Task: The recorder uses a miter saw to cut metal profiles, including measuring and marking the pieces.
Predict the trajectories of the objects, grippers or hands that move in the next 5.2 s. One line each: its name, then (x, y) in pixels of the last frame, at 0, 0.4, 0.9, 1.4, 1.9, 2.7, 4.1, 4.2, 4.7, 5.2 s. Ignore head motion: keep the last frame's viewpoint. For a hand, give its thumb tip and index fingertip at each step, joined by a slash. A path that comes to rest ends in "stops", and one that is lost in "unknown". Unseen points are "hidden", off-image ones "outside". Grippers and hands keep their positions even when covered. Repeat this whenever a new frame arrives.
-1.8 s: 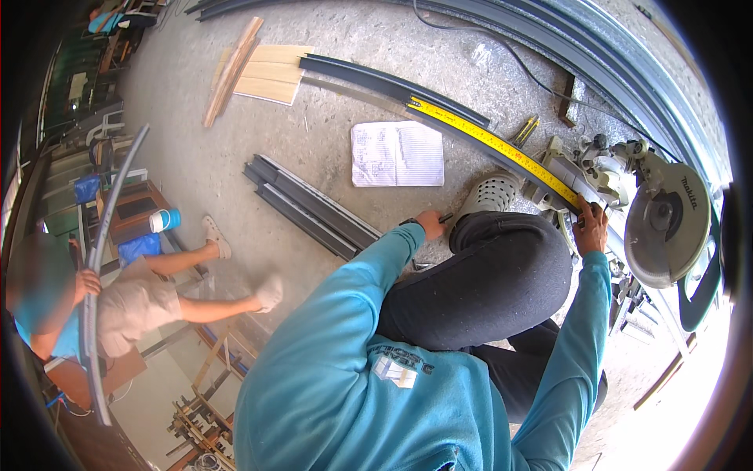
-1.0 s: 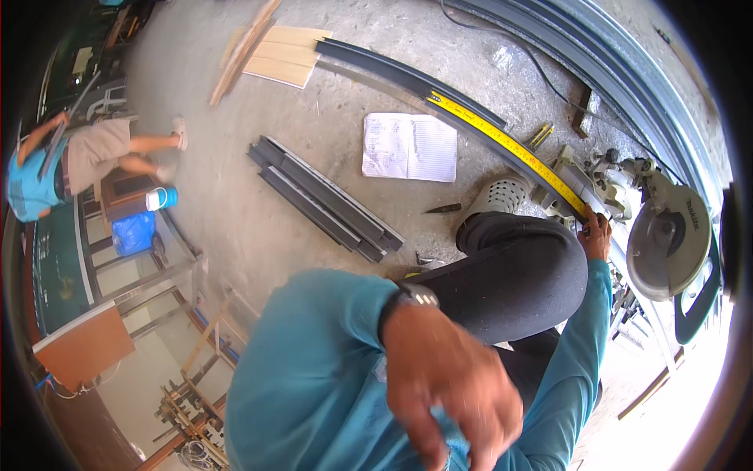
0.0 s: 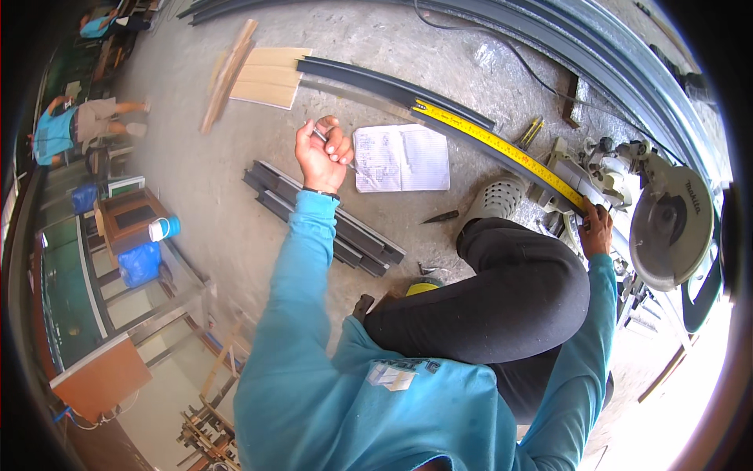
dark marking pen: (331, 146) (360, 157) (357, 165) (357, 167) (357, 158) (363, 157) hidden hidden hidden hidden
left hand: (309, 118)/(337, 121) (343, 139)/(357, 154) (369, 169)/(369, 165) (369, 171)/(369, 168) (370, 159)/(371, 156) (379, 153)/(378, 155) outside outside outside outside/(472, 461)

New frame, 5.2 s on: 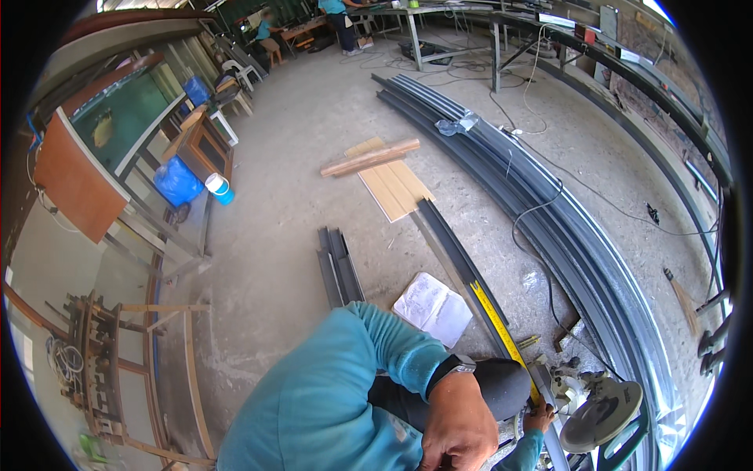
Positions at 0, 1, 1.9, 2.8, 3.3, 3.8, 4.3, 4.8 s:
yellow tape measure: (538, 405) (536, 407) (433, 462) hidden hidden hidden hidden hidden
right hand: (531, 417)/(542, 396) (529, 413)/(535, 399) (412, 467)/(449, 447) outside outside unknown

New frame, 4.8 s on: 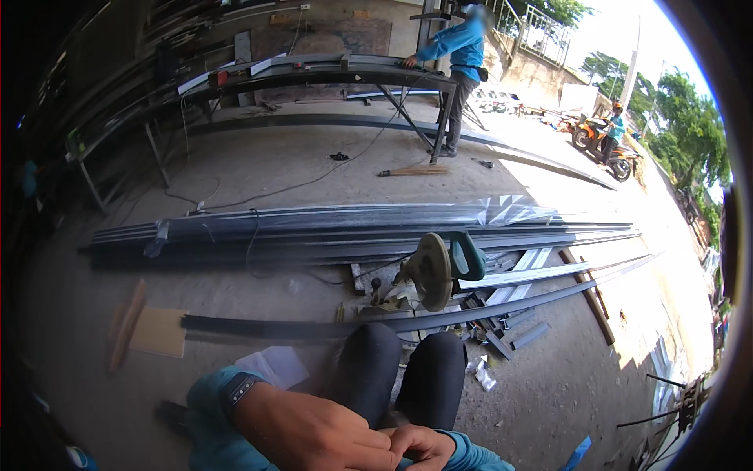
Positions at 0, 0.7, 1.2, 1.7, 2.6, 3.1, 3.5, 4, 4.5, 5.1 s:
yellow tape measure: hidden hidden hidden hidden (395, 370) (401, 331) (403, 327) (392, 338) (398, 337) (405, 326)
left hand: outside outside outside outside/(389, 470) (387, 353)/(391, 349) (380, 326)/(371, 313) (214, 267)/(216, 270) (267, 337)/(272, 340) (329, 344)/(333, 348) (343, 339)/(341, 335)
right hand: outside outside (392, 445)/(381, 425) (381, 440)/(392, 415) (406, 368)/(407, 354) (397, 348)/(400, 307) (404, 343)/(397, 319) (399, 347)/(389, 334) (408, 345)/(393, 332) (407, 330)/(400, 324)

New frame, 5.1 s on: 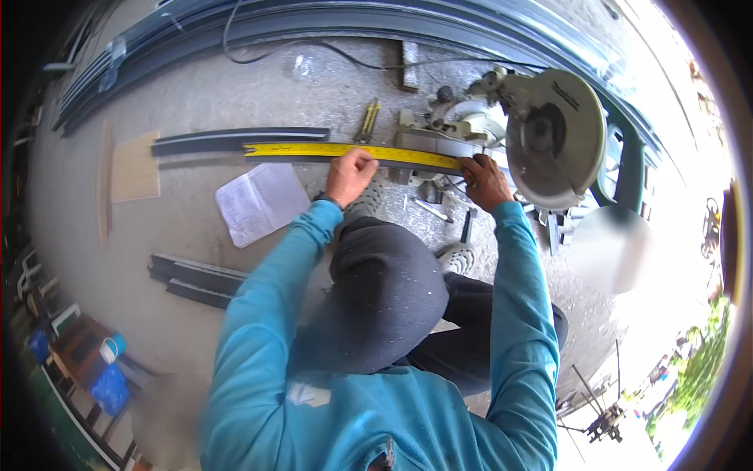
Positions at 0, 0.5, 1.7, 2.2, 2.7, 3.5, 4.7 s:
left hand: (373, 164)/(371, 156) (356, 190)/(352, 184) (365, 164)/(357, 142) (358, 165)/(352, 139) (364, 163)/(356, 139) stops

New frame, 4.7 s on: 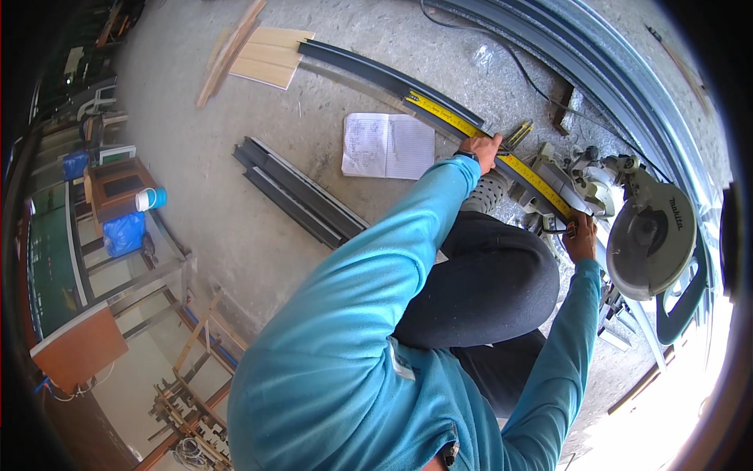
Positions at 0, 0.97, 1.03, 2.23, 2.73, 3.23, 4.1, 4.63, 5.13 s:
dark marking pen: (502, 151) (503, 151) (503, 150) (492, 143) (511, 124) (547, 170) stops
left hand: (494, 164)/(495, 141) (494, 164)/(496, 141) (494, 164)/(496, 141) (492, 163)/(488, 132) (524, 131)/(518, 138) (550, 186)/(550, 178) (548, 184)/(547, 176) (547, 182)/(546, 176) (549, 177)/(549, 170)

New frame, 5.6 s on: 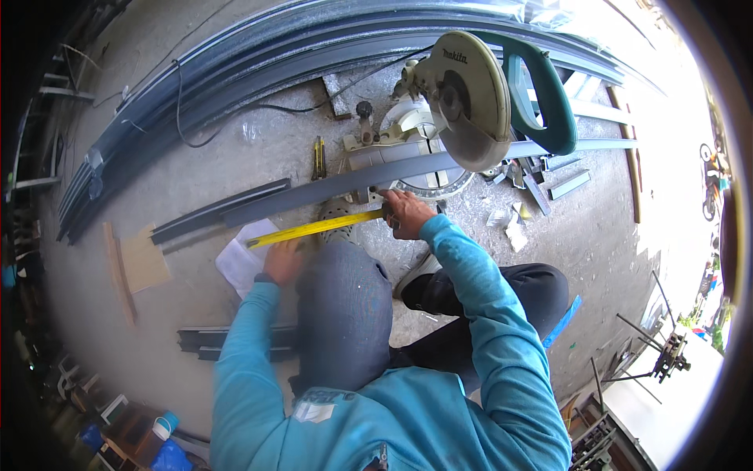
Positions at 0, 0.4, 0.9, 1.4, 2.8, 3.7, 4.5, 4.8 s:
yellow tape measure: (388, 212) (401, 248) (410, 263) stops
dark marking pen: (311, 214) (288, 249) hidden hidden hidden hidden hidden hidden
long dark gray metal profile: (382, 173) (389, 171) (410, 155) (414, 154) (417, 154) (408, 156) stops
Makita miter saw: (459, 106) (459, 106) (477, 110) (477, 112) (474, 105) (456, 136) stops
left hand: (301, 252)/(301, 242) (298, 187)/(282, 190) (350, 160)/(339, 147) (355, 158)/(355, 143) (369, 158)/(355, 145) stops
right hand: (397, 225)/(386, 193) (397, 265)/(400, 234) (434, 225)/(452, 215) (430, 229)/(450, 221) (594, 65)/(607, 61) (556, 156)/(521, 162) (546, 175)/(514, 179) (544, 176)/(513, 179)

